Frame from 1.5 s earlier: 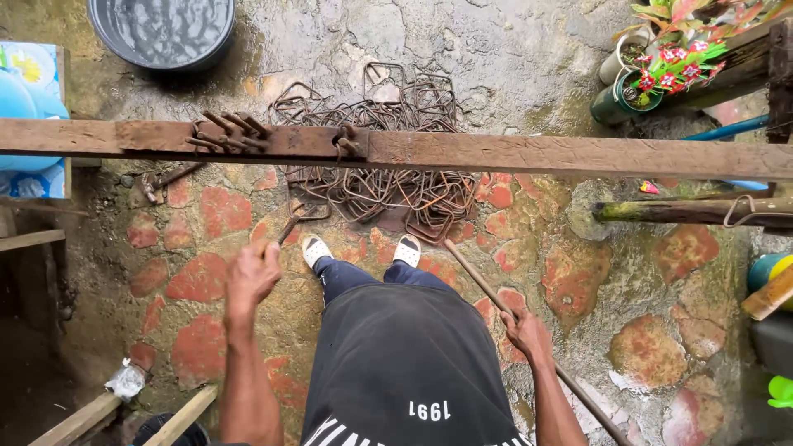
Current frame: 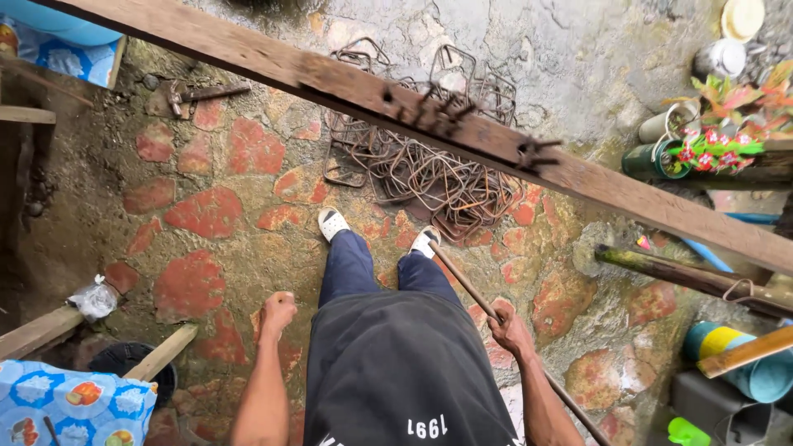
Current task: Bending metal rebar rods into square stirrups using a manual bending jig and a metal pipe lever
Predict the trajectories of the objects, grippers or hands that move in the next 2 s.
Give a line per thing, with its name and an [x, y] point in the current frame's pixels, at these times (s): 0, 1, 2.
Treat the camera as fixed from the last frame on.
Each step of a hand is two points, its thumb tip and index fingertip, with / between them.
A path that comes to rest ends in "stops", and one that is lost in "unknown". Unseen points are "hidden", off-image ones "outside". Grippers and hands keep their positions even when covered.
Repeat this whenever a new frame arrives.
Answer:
long metal pipe: [515, 341] [449, 281] [460, 270]
left hand: [293, 295]/[294, 292] [244, 302]/[249, 302] [245, 301]/[254, 299]
right hand: [489, 318]/[488, 315] [444, 290]/[446, 286] [457, 282]/[456, 286]

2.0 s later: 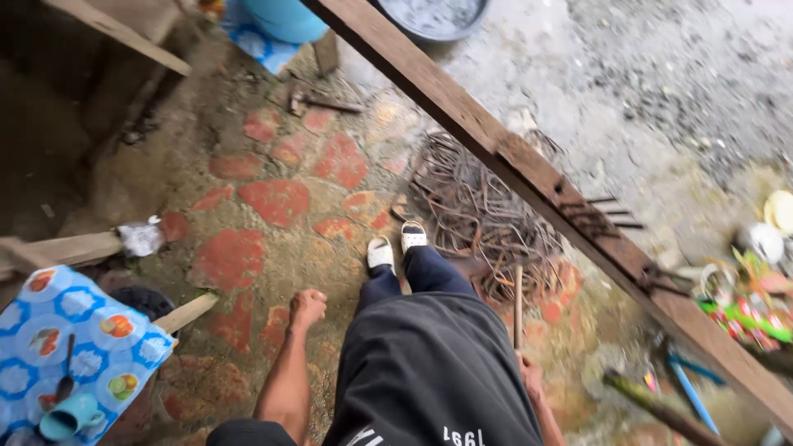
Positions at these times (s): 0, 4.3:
long metal pipe: [519, 341] [389, 232]
left hand: [321, 296]/[327, 297] outside
right hand: [516, 351]/[509, 354] [325, 270]/[335, 258]

